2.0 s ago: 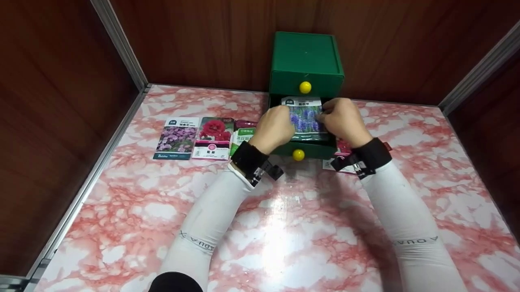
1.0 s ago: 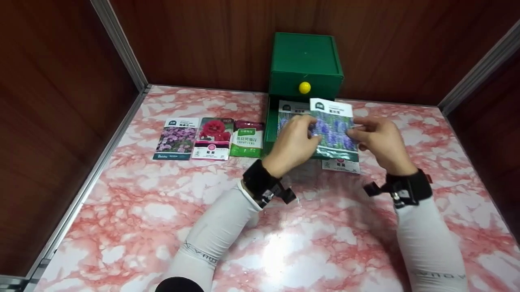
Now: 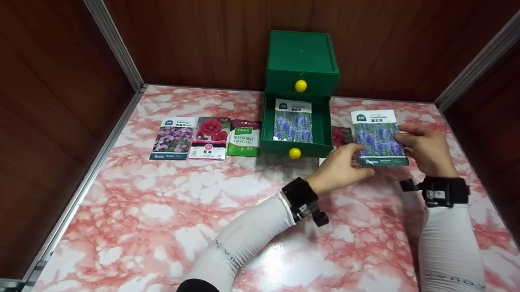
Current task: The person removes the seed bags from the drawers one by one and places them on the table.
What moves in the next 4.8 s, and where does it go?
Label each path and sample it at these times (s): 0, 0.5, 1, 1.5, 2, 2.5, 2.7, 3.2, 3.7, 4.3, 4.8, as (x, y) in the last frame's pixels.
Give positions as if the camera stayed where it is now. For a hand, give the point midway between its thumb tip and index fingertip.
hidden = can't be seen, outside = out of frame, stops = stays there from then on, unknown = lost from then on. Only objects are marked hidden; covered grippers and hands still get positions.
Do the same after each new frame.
lavender seed packet: (379, 138) (380, 144) (381, 147) (378, 148) (375, 150) (373, 151) stops
left hand: (372, 156) (374, 166) (374, 170) (374, 172) (373, 174) (373, 170) (378, 167) (347, 131) (297, 111) (295, 128) (298, 130)
right hand: (398, 127) (399, 134) (400, 138) (397, 141) (395, 142) (393, 142) (393, 137) (373, 119) (331, 111) (315, 126) (309, 128)

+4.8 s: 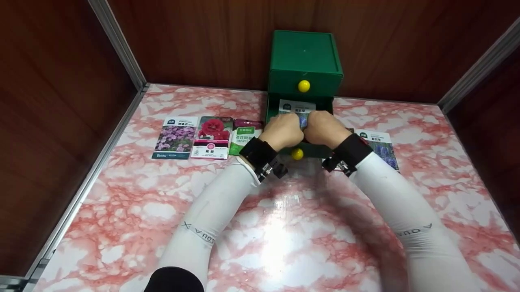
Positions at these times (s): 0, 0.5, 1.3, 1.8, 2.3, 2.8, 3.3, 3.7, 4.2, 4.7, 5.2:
lavender seed packet: (301, 119) (299, 117) (302, 119) (307, 124) (318, 131) (350, 142) (383, 140) (394, 141) (401, 145) (410, 150) (417, 155)
left hand: (301, 130) (300, 129) (294, 114) (293, 116) (304, 122) (334, 132) (368, 149) (379, 156) (388, 167) (390, 175) (391, 181)
right hand: (311, 128) (318, 121) (320, 118) (326, 116) (338, 123) (370, 134) (401, 133) (409, 133) (414, 137) (424, 143) (437, 149)

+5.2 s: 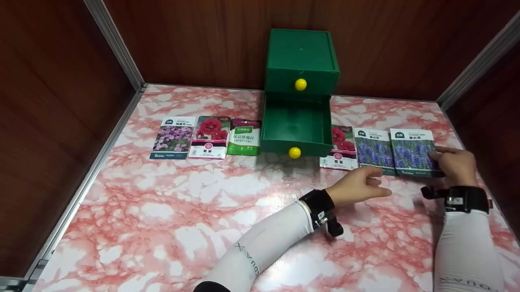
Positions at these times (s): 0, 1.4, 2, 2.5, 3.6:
lavender seed packet: (415, 152) (412, 156) (405, 157) stops
left hand: (389, 179) (383, 175) (361, 143) (296, 86) (282, 72)
right hand: (435, 147) (431, 147) (399, 125) (342, 136) (296, 154)

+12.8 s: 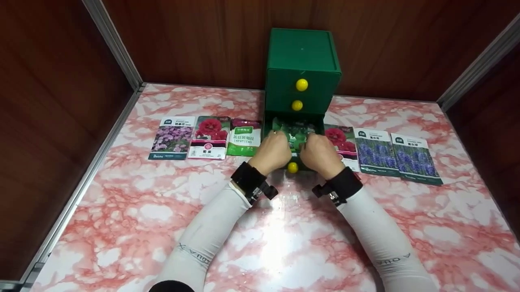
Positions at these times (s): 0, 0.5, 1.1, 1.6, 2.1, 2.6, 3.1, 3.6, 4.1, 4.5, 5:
green leafy seed packet: (294, 136) (294, 135) (294, 134) (296, 135) (295, 141) (276, 147) (251, 160) (238, 177) (236, 186) stops
left hand: (288, 142) (291, 146) (288, 139) (286, 128) (278, 131) (260, 139) (238, 149) (223, 165) (223, 175) (226, 177) (226, 179)
right hand: (309, 144) (307, 145) (308, 140) (319, 128) (318, 135) (297, 143) (274, 156) (261, 172) (259, 181) (260, 186) (261, 189)

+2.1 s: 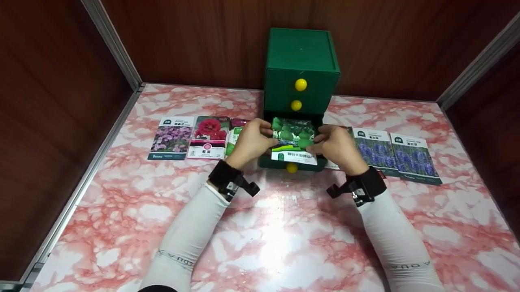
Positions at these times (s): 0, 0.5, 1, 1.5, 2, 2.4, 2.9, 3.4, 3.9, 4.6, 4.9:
green leafy seed packet: (293, 141) (274, 147) (249, 160) (237, 177) (235, 186) (237, 189) (237, 190) (237, 190) (241, 193) stops
left hand: (277, 131) (259, 139) (237, 149) (222, 166) (222, 175) (225, 177) (225, 179) (226, 179) (227, 164) (266, 138) (277, 135)
right hand: (317, 135) (296, 143) (273, 156) (260, 172) (258, 181) (259, 186) (260, 188) (260, 191) (273, 174) (305, 138) (307, 135)

